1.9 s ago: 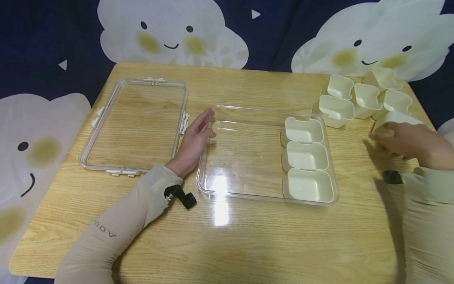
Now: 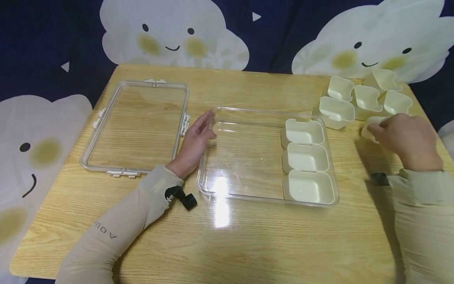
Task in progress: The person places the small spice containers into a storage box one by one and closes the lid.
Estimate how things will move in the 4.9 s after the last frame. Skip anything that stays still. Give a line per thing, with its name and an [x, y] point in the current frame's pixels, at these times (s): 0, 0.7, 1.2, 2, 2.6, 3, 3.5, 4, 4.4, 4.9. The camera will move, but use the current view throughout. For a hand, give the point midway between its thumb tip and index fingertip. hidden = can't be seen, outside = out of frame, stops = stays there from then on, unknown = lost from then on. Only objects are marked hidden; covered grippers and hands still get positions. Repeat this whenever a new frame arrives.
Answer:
cream plastic spice container: [377, 129] [363, 138] [358, 137] [358, 136] [355, 134] [355, 131] [355, 126] [354, 120] [354, 115] [347, 114]
right hand: [383, 136] [366, 133] [347, 135] [356, 142] [353, 137] [354, 135] [353, 132] [353, 131] [351, 130] [339, 128]

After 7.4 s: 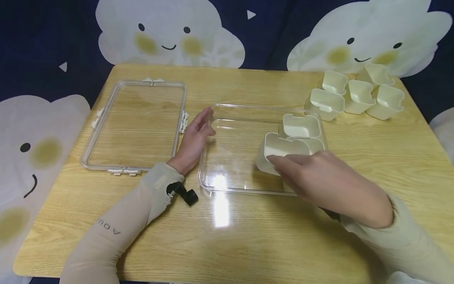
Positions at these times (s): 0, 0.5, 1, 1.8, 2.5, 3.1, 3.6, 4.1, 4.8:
cream plastic spice container: [283, 152] [276, 160] [269, 170] [266, 173] stops
right hand: [279, 168] [273, 174] [265, 184] [266, 191] [264, 193] [264, 196] [265, 195] [268, 185] [307, 142]

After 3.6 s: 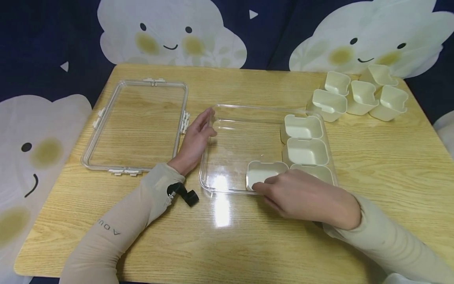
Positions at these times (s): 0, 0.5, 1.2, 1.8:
right hand: [266, 197] [269, 187] [309, 144] [345, 113]

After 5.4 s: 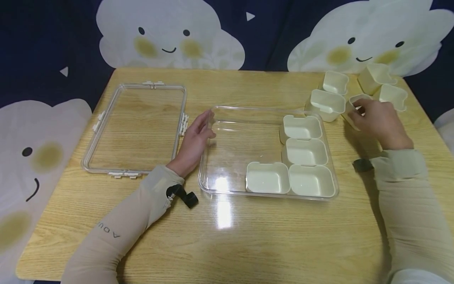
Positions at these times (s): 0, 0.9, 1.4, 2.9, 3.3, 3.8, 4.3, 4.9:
cream plastic spice container: [357, 110] [356, 111] [353, 117] [344, 130] [342, 126] [338, 107] [331, 103] [304, 112]
right hand: [353, 109] [358, 121] [355, 123] [342, 132] [337, 129] [336, 120] [327, 122] [299, 133]

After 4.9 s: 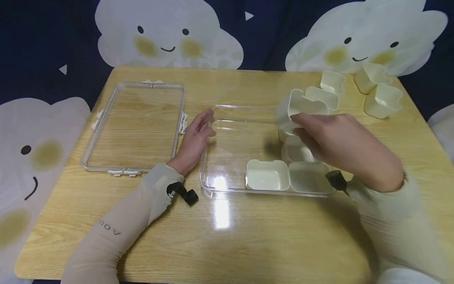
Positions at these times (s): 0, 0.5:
cream plastic spice container: [302, 110] [272, 122]
right hand: [298, 131] [268, 143]

